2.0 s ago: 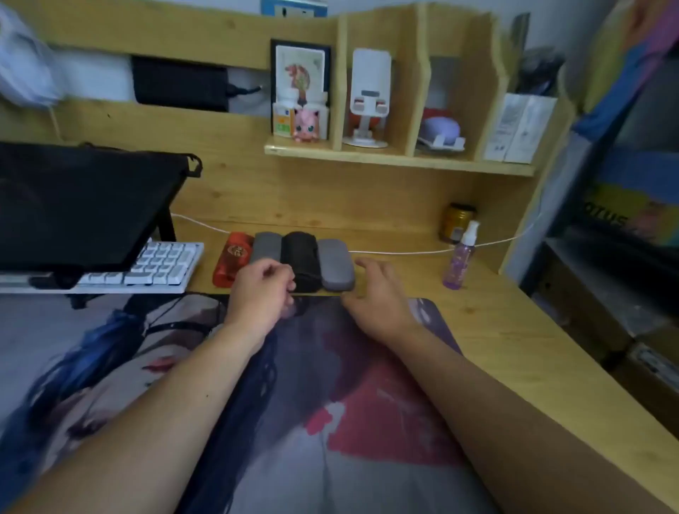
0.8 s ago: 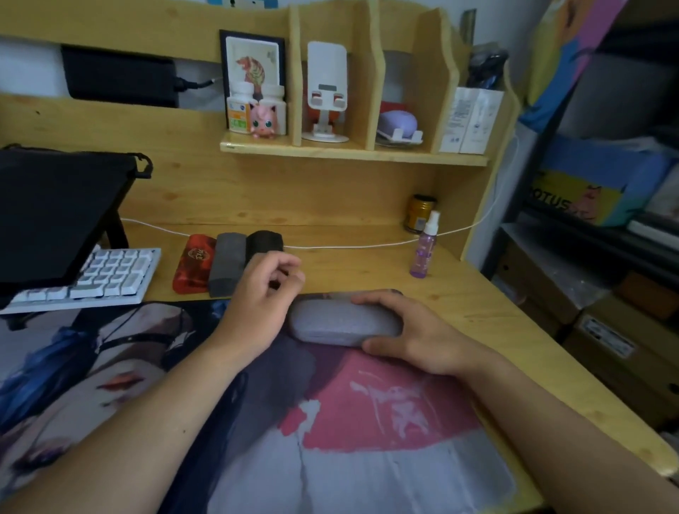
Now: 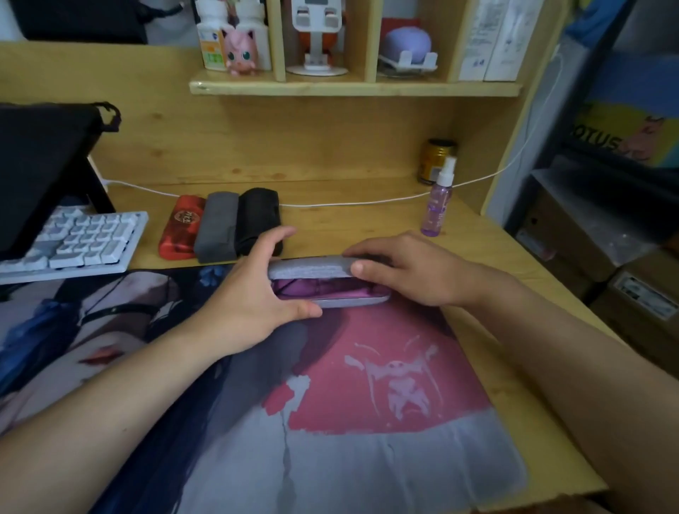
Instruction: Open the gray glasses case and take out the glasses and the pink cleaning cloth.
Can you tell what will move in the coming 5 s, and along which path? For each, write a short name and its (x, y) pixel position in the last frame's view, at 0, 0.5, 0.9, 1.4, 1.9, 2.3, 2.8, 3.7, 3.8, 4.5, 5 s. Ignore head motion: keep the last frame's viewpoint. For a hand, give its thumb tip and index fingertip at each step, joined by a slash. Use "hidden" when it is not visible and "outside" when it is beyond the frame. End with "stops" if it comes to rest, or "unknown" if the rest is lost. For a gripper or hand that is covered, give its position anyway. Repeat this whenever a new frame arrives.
gray hard glasses case: (327, 282) (335, 269) (324, 269) (301, 256) (304, 253) (297, 245) (299, 241) (299, 241) (299, 241) (316, 242) (314, 243)
thin metal-framed glasses: hidden (332, 285) (326, 285) (363, 272) (347, 317) (347, 317) (349, 318) (343, 299) (343, 303) stops
pink cleaning cloth: (329, 288) (329, 288) (329, 288) (329, 288) (329, 288) (329, 288) (329, 288) (329, 288) (329, 288) (329, 288) (310, 251)
left hand: (327, 312)/(302, 225) (334, 313)/(289, 204) (341, 315)/(298, 207) (303, 298)/(260, 199) (301, 290)/(254, 195) (285, 286)/(256, 204) (299, 318)/(307, 319) (279, 308)/(292, 323) (283, 301)/(305, 307) (268, 297)/(277, 293) (280, 289)/(284, 280)
right hand: (352, 262)/(344, 256) (383, 218)/(375, 224) (346, 267)/(348, 273) (370, 259)/(365, 261) (370, 260)/(370, 267) (382, 270)/(375, 274) (391, 303)/(382, 300) (404, 301)/(397, 300) (405, 301)/(395, 302) (364, 247)/(358, 249) (378, 247)/(361, 255)

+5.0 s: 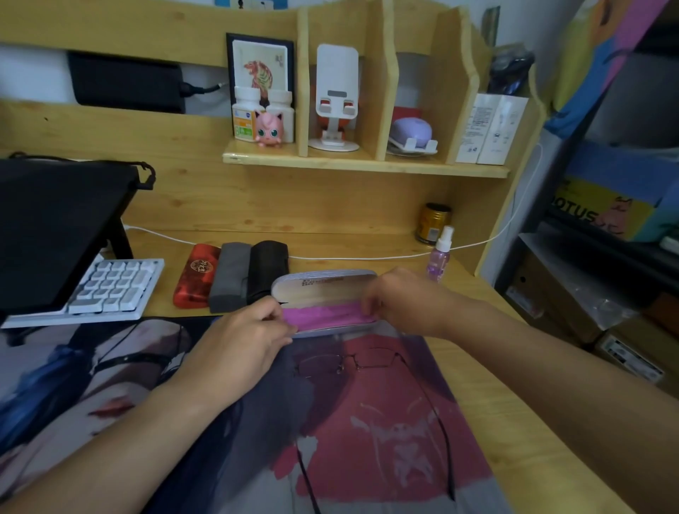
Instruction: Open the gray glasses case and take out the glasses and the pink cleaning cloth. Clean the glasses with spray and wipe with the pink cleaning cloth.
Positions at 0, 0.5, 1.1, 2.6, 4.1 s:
gray hard glasses case: (325, 302) (323, 300) (327, 293) (321, 291) (327, 287)
thin metal-framed glasses: (348, 364) (348, 364) (348, 364) (348, 364) (364, 329)
pink cleaning cloth: (327, 316) (391, 277) (280, 280) (418, 272) (180, 396)
left hand: (287, 343)/(293, 335) (294, 337)/(295, 334) (296, 290)/(286, 241) (303, 318)/(302, 303) (310, 316)/(318, 315)
right hand: (382, 306)/(365, 313) (410, 214)/(391, 219) (320, 224)/(308, 220) (399, 204)/(378, 208) (421, 342)/(416, 334)

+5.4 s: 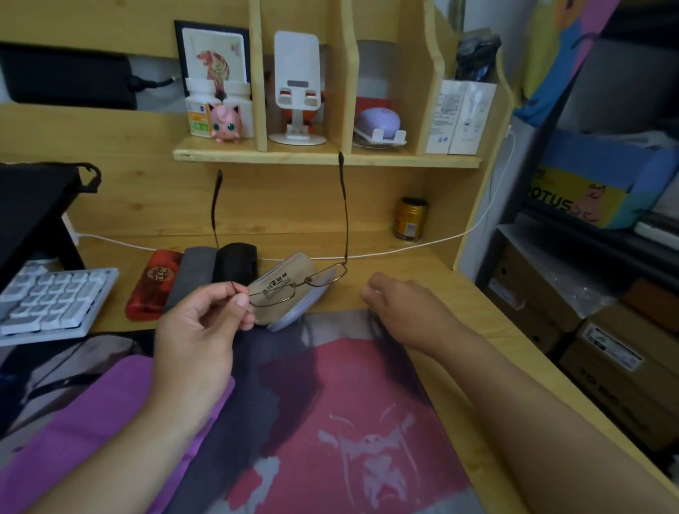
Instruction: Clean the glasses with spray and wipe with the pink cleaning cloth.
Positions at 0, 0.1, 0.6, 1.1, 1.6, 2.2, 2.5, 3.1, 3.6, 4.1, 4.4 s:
thin metal-framed glasses: (298, 285) (296, 283) (352, 393) (354, 392) (354, 392) (310, 341) (234, 256) (227, 267) (257, 286) (261, 270) (288, 279)
small purple spray bottle: hidden hidden (376, 305) (348, 324) (348, 324) (348, 324) (348, 324) (289, 323) (335, 344) (350, 344) (350, 335)
left hand: (239, 298)/(249, 290) (236, 296)/(246, 290) (299, 368)/(304, 371) (300, 367)/(306, 371) (302, 369)/(310, 368) (276, 318)/(272, 314) (157, 256)/(170, 254) (159, 265)/(162, 256) (194, 276)/(199, 270) (188, 279)/(194, 273) (212, 289)/(220, 281)
right hand: (364, 288)/(370, 300) (366, 282)/(371, 295) (381, 243)/(369, 253) (385, 228)/(364, 240) (385, 283)/(387, 283) (389, 244)/(370, 254) (327, 305)/(318, 280) (282, 336)/(263, 296) (326, 301)/(315, 304) (351, 267)/(325, 339) (352, 257)/(326, 335)

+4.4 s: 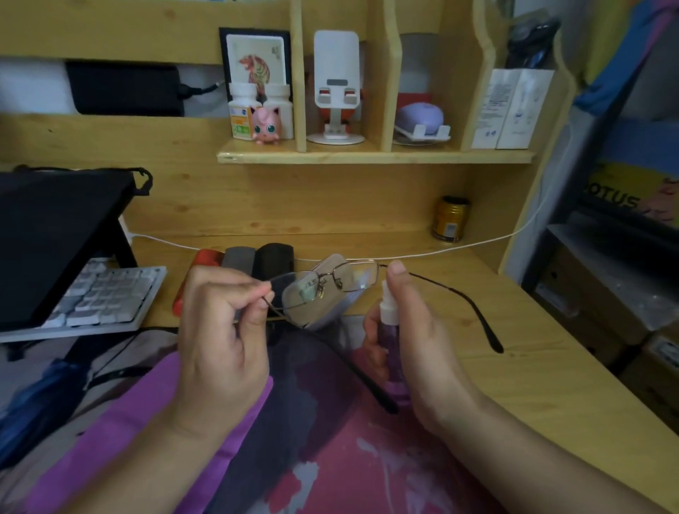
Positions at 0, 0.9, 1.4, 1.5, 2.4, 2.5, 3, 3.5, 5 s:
thin metal-framed glasses: (328, 281) (336, 284) (345, 290) (343, 288) (353, 275) (348, 272) (349, 279) (356, 299) (115, 381)
small purple spray bottle: (392, 341) (369, 350) (363, 356) (361, 353) (365, 344) (366, 343) (414, 333) (490, 282) (497, 308)
left hand: (254, 290)/(262, 282) (268, 292)/(274, 284) (284, 290)/(286, 288) (274, 279)/(275, 290) (305, 318)/(311, 310) (299, 318)/(305, 311) (298, 325)/(302, 317) (293, 324)/(301, 322) outside
right hand: (396, 260)/(367, 340) (359, 278)/(354, 365) (355, 287)/(354, 369) (357, 287)/(351, 375) (350, 303)/(367, 361) (368, 291)/(376, 358) (424, 261)/(401, 329) (469, 247)/(466, 276) (292, 384)/(288, 382)

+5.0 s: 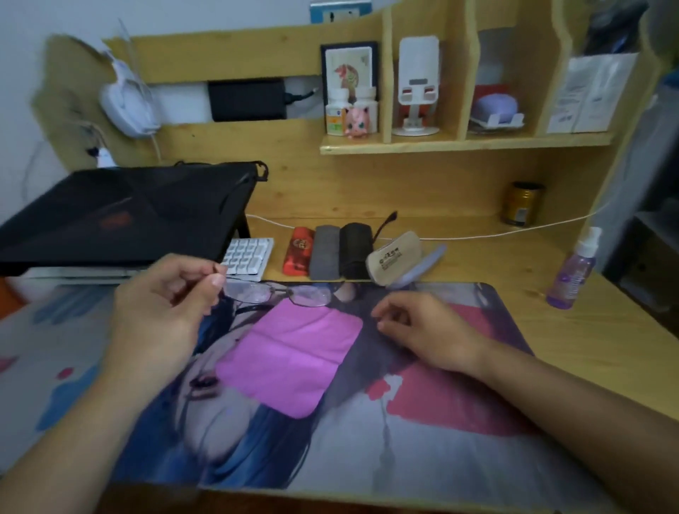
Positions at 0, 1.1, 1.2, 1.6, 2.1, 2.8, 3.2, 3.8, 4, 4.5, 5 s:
thin metal-framed glasses: (279, 293) (432, 262) (435, 283) (421, 282) (403, 274) (403, 281) (399, 280) (399, 283) (396, 285) (401, 282) (401, 283)
pink cleaning cloth: (292, 355) (491, 271) (484, 246) (454, 268) (433, 287) (420, 307) (424, 321) (408, 326) (414, 336) stops
left hand: (221, 275)/(225, 275) (384, 230)/(391, 224) (386, 248)/(394, 244) (372, 249)/(382, 243) (360, 239)/(366, 234) (363, 245)/(372, 238) (358, 240)/(363, 237) (363, 240)/(367, 236) (360, 243)/(364, 239) (367, 248)/(366, 243) (365, 246)/(369, 242)
right hand: (380, 323)/(376, 321) (474, 222)/(490, 220) (487, 210)/(497, 212) (467, 237)/(468, 247) (454, 261)/(430, 284) (423, 319)/(407, 275) (427, 312)/(407, 290) (405, 321)/(405, 311) (401, 300)/(403, 313) (408, 305)/(397, 301) (410, 321)/(405, 309)

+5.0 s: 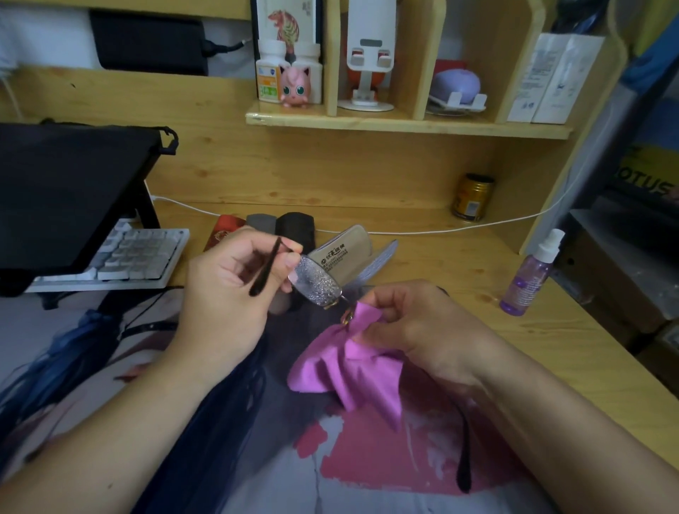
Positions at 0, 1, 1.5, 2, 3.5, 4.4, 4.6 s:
thin metal-framed glasses: (344, 302) (343, 325) (332, 301) (348, 313) (361, 350) (379, 384) (368, 408)
pink cleaning cloth: (352, 366) (355, 396) (351, 380) (371, 389) (375, 293) (330, 396) (326, 410)
left hand: (295, 250)/(301, 247) (304, 269)/(308, 264) (286, 247)/(293, 242) (297, 263)/(308, 263) (320, 285)/(329, 277) (349, 306)/(357, 302) (356, 322)/(361, 322)
right hand: (354, 345)/(349, 330) (351, 374)/(346, 356) (348, 338)/(334, 336) (351, 346)/(353, 335) (406, 241)/(378, 241) (360, 367)/(324, 364) (350, 393)/(329, 382)

